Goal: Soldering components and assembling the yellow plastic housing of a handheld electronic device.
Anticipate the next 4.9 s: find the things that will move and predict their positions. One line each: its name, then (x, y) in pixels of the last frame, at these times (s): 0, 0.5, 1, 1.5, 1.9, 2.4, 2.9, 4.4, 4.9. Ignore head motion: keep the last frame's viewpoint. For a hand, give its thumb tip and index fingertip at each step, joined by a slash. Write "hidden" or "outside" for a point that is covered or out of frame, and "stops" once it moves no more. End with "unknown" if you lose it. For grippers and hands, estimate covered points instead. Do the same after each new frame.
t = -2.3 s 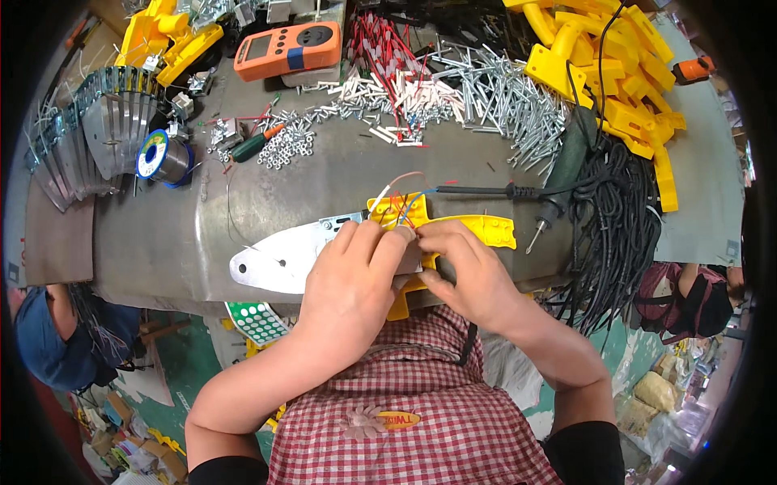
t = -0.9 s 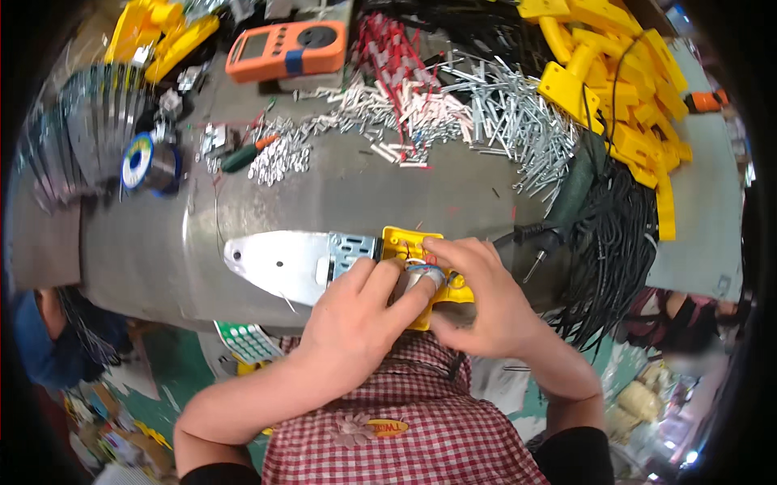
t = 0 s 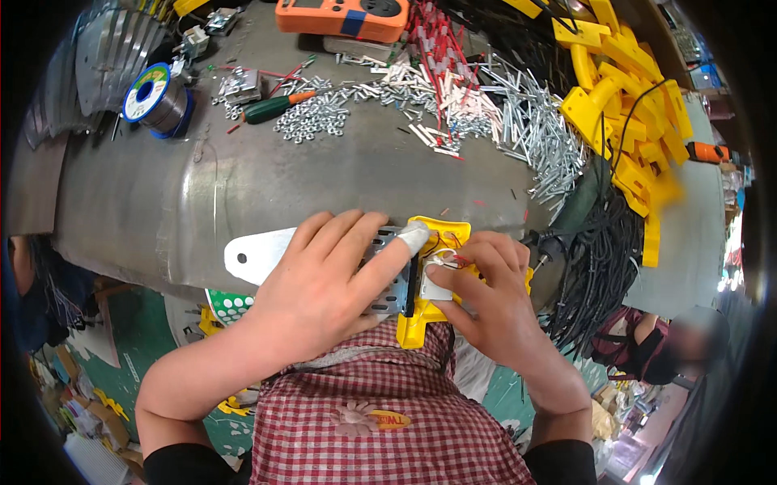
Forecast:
yellow housing with metal heating plate: (419, 279) (423, 281) (422, 273) (415, 323) (398, 290) (408, 286) (410, 291) hidden (424, 278)
dark green electric screwdriver: (585, 200) (585, 200) (585, 200) (588, 190) (610, 178) (629, 147) (608, 127) (619, 158) (628, 189)
black power cord: (537, 239) (537, 239) (537, 239) (573, 287) (542, 270) (529, 264) hidden hidden (535, 254)
left hand: (360, 317)/(399, 236) (371, 315)/(393, 204) (393, 298)/(426, 264) (379, 339)/(422, 301) (391, 299)/(387, 266) (395, 297)/(395, 266) (401, 299)/(394, 278) unknown
right hand: (446, 306)/(437, 274) (440, 330)/(440, 265) (523, 225)/(531, 206) (578, 200)/(572, 187) (622, 216)/(629, 188) (621, 127)/(626, 109) (585, 96)/(609, 93) (604, 132)/(623, 121) (655, 185)/(644, 149)

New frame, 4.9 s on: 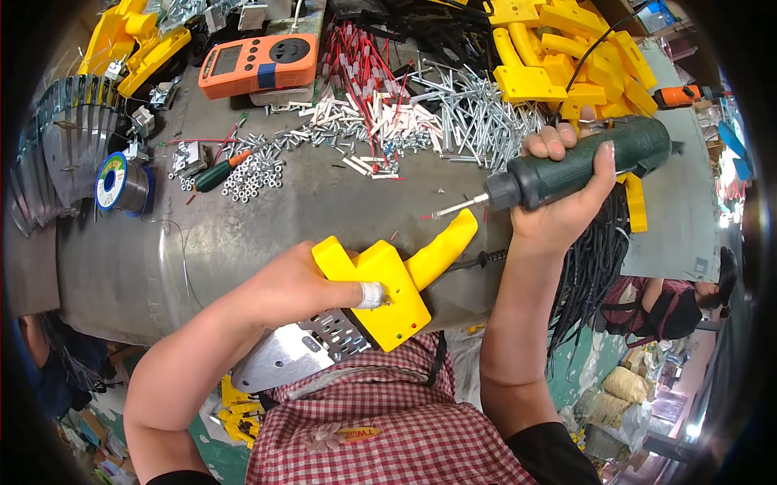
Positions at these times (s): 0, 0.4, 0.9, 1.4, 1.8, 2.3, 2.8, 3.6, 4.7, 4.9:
yellow housing with metal heating plate: (384, 301) (382, 300) (383, 302) (382, 298) (377, 280) (377, 280) (377, 280) (389, 291) stops
dark green electric screwdriver: (583, 162) (588, 142) (581, 152) (587, 159) (591, 228) (574, 215) (563, 280) (567, 137) (577, 153) (596, 190)
black power cord: (488, 257) (487, 256) (483, 257) (485, 254) hidden hidden hidden (469, 251) (478, 246) (492, 244)
left hand: (376, 297)/(373, 274) (372, 298)/(371, 273) (373, 301)/(369, 275) (373, 294)/(370, 269) (366, 255)/(372, 256) unknown
right hand: (611, 150)/(593, 113) (564, 120)/(590, 107) (565, 130)/(586, 119) (581, 135)/(595, 117) (655, 233)/(613, 119) (630, 225)/(581, 111) (562, 303)/(542, 135) (547, 110)/(573, 103) (585, 130)/(585, 104) (626, 179)/(601, 126)

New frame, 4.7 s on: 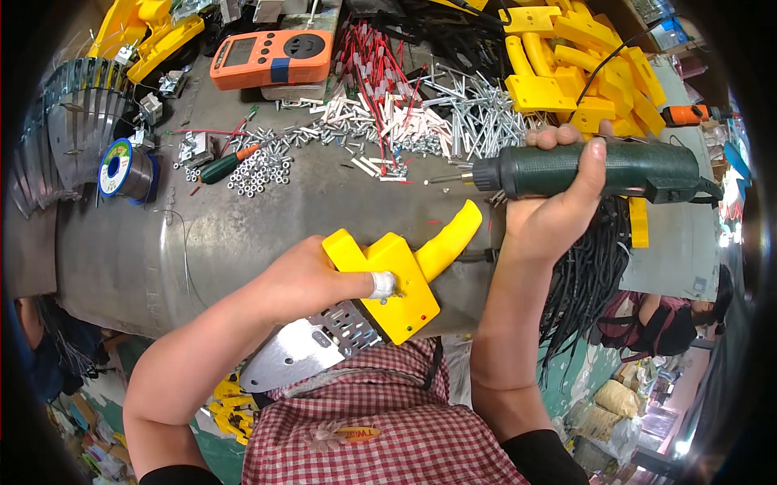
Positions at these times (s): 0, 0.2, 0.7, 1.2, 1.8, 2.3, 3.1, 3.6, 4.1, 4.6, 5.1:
yellow housing with metal heating plate: (391, 295) (391, 290) (394, 279) (402, 287) (386, 258) (393, 255) (393, 254) (397, 253) (387, 256) (389, 251) (410, 248)
dark green electric screwdriver: (589, 170) (606, 209) (609, 375) (620, 355) (623, 276) (618, 280) (630, 311) (634, 319) (617, 304) (603, 260) (625, 215)
black power cord: (483, 256) (498, 255) hidden hidden (449, 231) (449, 231) (449, 231) (449, 231) hidden hidden hidden
left hand: (383, 288)/(376, 264) (387, 283)/(380, 264) (383, 257)/(386, 262) (392, 267)/(389, 263) (383, 266)/(356, 197) (379, 269)/(387, 245) (370, 286)/(383, 271) (365, 282)/(387, 261) (381, 235)/(365, 227) (381, 233)/(364, 224) (403, 222)/(374, 215)
right hand: (598, 148)/(599, 121) (635, 199)/(614, 145) (534, 447)/(682, 248) (588, 424)/(686, 211) (658, 332)/(673, 177) (670, 332)/(673, 178) (678, 356)/(675, 240) (647, 379)/(673, 200) (557, 320)/(626, 167) (497, 280)/(568, 133) (619, 215)/(616, 135)

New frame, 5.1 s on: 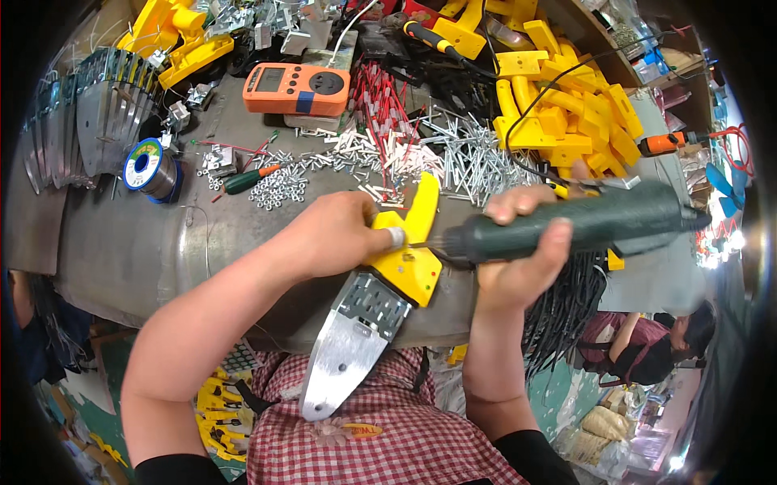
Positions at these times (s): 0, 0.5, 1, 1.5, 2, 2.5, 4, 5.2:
yellow housing with metal heating plate: (403, 263) (455, 277) (432, 272) (366, 271) (400, 296) (366, 263) (369, 303) (367, 304)
dark green electric screwdriver: (577, 227) (605, 362) (654, 265) (584, 231) stops
black power cord: hidden hidden (545, 246) (480, 239) (469, 292) (456, 283) (480, 279) (480, 280)
left hand: (398, 240)/(373, 234) (466, 251)/(434, 222) (408, 267)/(395, 234) (365, 321)/(368, 313) (406, 284)/(429, 238) (388, 305)/(418, 290) (361, 284)/(389, 276) (359, 285)/(380, 272)
right hand: (573, 227)/(579, 167) (594, 410)/(669, 319) (659, 258)/(655, 245) (536, 240)/(549, 213) (469, 307)/(478, 287) (472, 290)/(471, 282) (401, 297)/(405, 285) (407, 315)/(395, 299)

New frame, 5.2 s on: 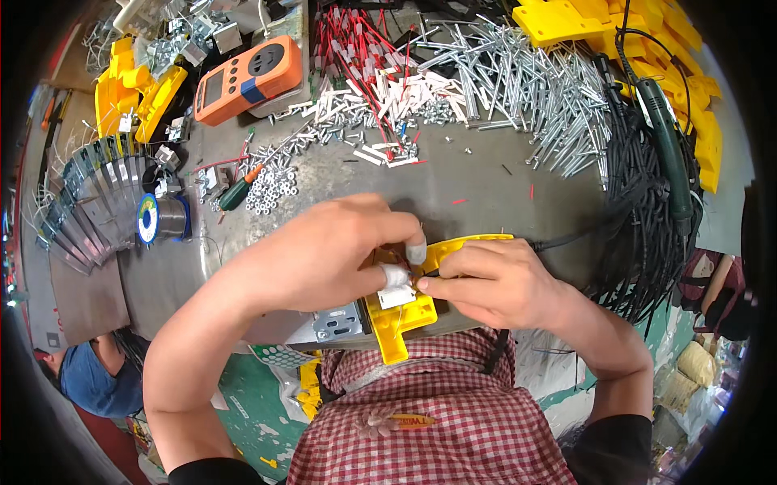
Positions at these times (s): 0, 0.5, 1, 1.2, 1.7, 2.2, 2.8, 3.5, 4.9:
yellow housing with metal heating plate: (395, 297) (396, 287) (384, 279) (385, 278) (381, 280) (376, 280) (389, 278) hidden (363, 299)
yellow plastic housing cover: (556, 21) (556, 21) (556, 21) (556, 21) (556, 21) (556, 21) (554, 20) (500, 156) (416, 287)
black power cord: (539, 246) (538, 247) (555, 248) (556, 248) (545, 253) (534, 257) (534, 257) (534, 257) hidden
left hand: (381, 278)/(404, 256) (401, 326)/(420, 284) (415, 291)/(422, 270) (422, 300)/(426, 273) (441, 333)/(437, 287) (439, 342)/(441, 303) (437, 335)/(442, 296) unknown
right hand: (453, 298)/(430, 285) (458, 299)/(451, 291) (455, 276)/(454, 253) (450, 266)/(445, 245) (445, 256)/(424, 239) (407, 276)/(375, 262) (587, 37)/outside (524, 124)/(505, 99) (474, 287)/(457, 238)

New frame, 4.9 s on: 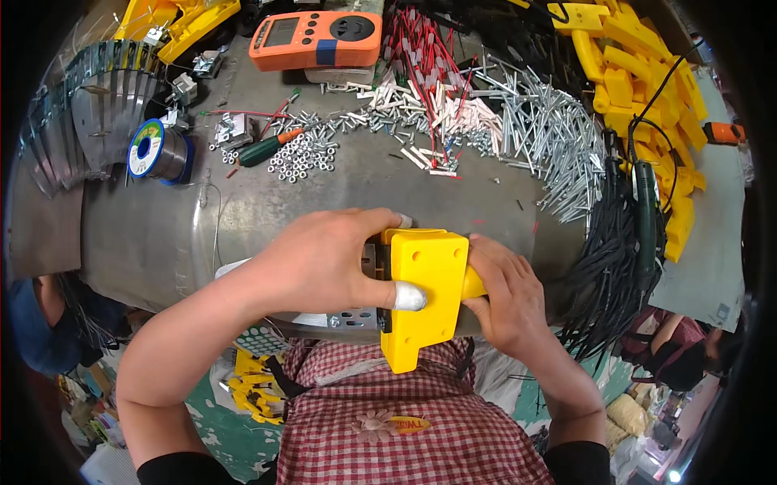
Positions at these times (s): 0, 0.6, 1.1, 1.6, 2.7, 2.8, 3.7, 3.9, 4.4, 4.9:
yellow housing with metal heating plate: (384, 291) (373, 293) (367, 294) (375, 291) stops
yellow plastic housing cover: (431, 289) (420, 290) (411, 285) (425, 276) (421, 267) stops
left hand: (414, 306)/(391, 228) (394, 302)/(390, 231) (389, 282)/(377, 225) (401, 282)/(391, 221) (371, 147)/(386, 121) (367, 148)/(383, 121) (375, 229)/(379, 200) (366, 257)/(386, 238) (354, 264)/(378, 243) (359, 263)/(379, 244)
right hand: (468, 300)/(470, 252) (468, 300)/(457, 266) (452, 274)/(458, 259) (413, 149)/(407, 139) (411, 153)/(409, 149) (415, 146)/(413, 137) (442, 220)/(434, 207) (433, 265)/(433, 250) (418, 333)/(412, 319) (435, 295)/(424, 279)

